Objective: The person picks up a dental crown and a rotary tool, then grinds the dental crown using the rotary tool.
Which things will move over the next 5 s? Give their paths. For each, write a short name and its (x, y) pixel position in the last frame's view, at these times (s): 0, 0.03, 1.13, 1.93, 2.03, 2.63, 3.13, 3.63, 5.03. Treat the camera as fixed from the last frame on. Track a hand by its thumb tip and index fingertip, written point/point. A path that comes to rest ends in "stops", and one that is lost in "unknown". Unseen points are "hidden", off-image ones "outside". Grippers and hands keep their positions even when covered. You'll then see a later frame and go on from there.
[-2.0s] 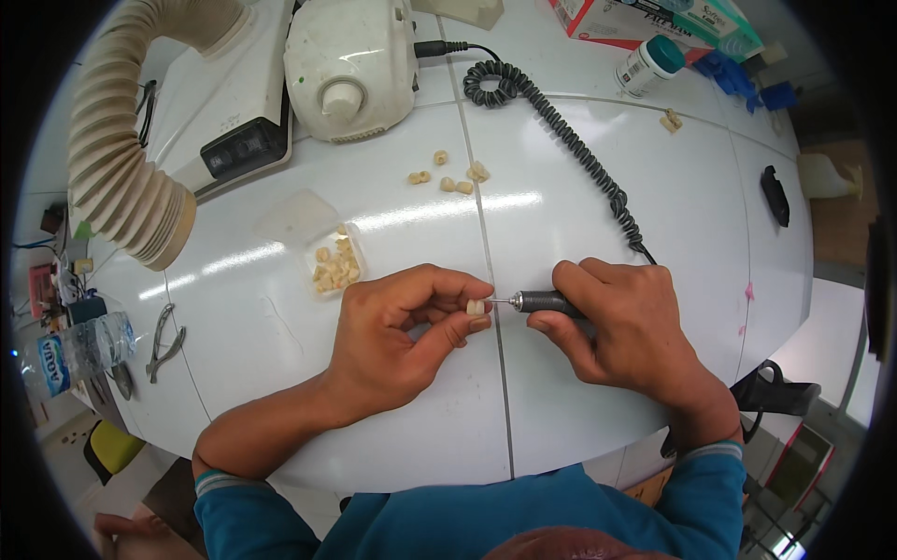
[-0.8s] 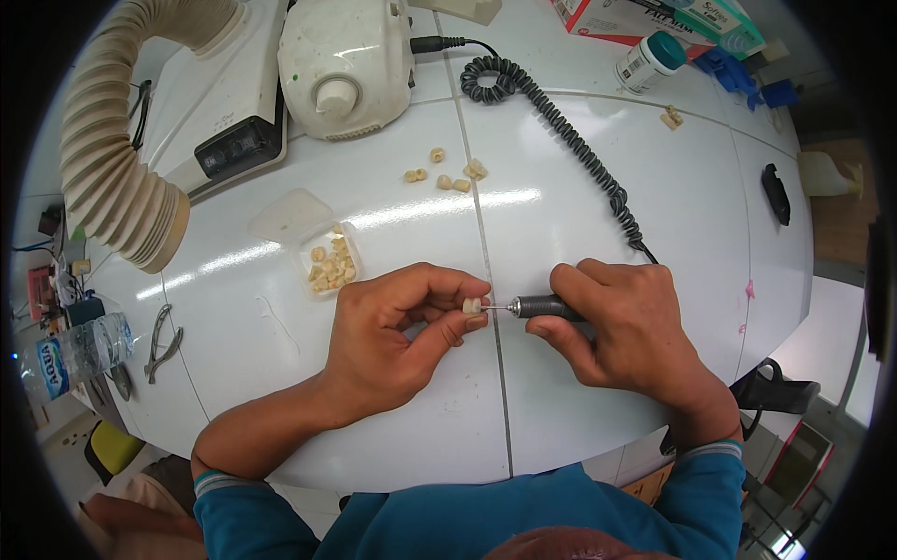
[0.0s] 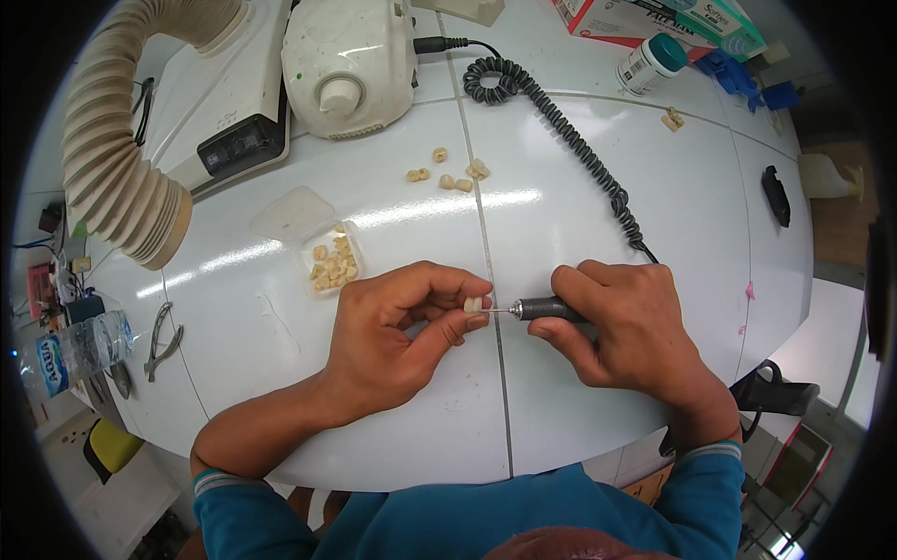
left hand: (466, 320)/(477, 291) (466, 320)/(477, 291) (464, 320)/(476, 295) (463, 312)/(490, 272) (462, 311)/(492, 272) (464, 315)/(471, 288) stops

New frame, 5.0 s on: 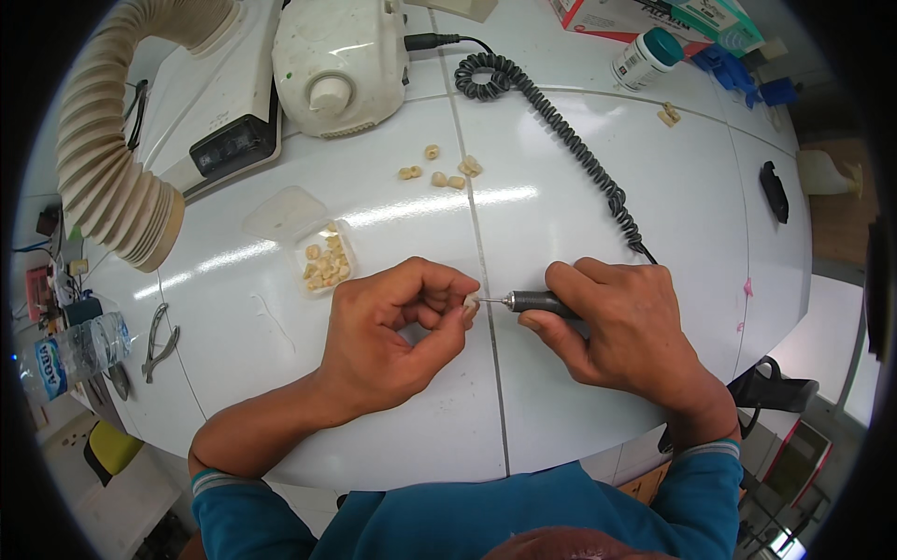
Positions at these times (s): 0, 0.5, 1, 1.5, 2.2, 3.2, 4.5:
ivory dental crown: (471, 302) (463, 292) (457, 283) (468, 287) (463, 273) stops
dark rotary tool handpiece: (548, 302) (556, 294) (555, 277) (558, 272) (552, 277) hidden (551, 277)
left hand: (455, 313)/(465, 289) (456, 309)/(449, 282) (460, 300)/(445, 269) (464, 303)/(461, 270) (467, 292)/(462, 260) (465, 291)/(466, 250) (458, 280)/(472, 258)
right hand: (528, 318)/(572, 303) (534, 309)/(574, 297) (533, 292)/(570, 286) (539, 286)/(579, 287) (526, 293)/(569, 285) unknown

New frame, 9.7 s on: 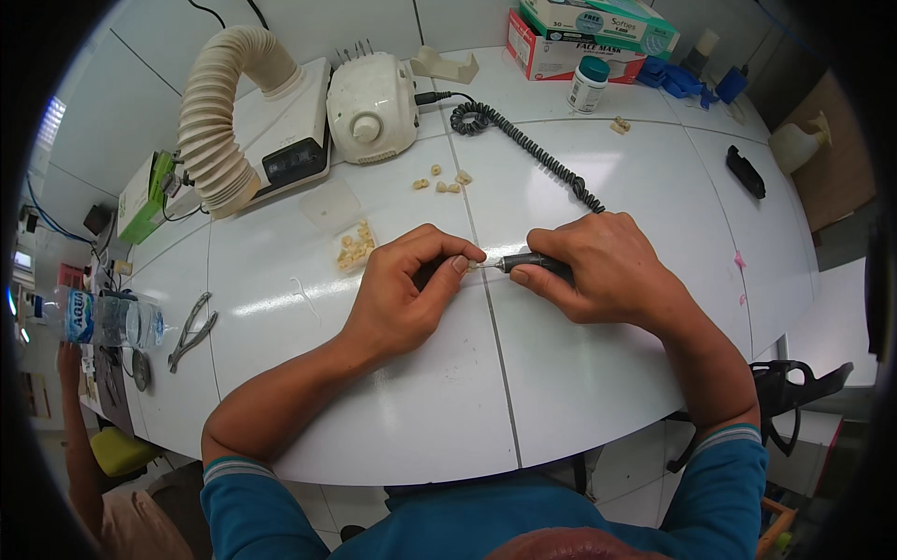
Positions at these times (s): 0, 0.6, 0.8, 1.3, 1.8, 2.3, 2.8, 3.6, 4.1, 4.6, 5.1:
left hand: (460, 264)/(478, 259) (459, 265)/(472, 261) (460, 265)/(471, 261) (453, 258)/(470, 252) (466, 271)/(470, 247) stops

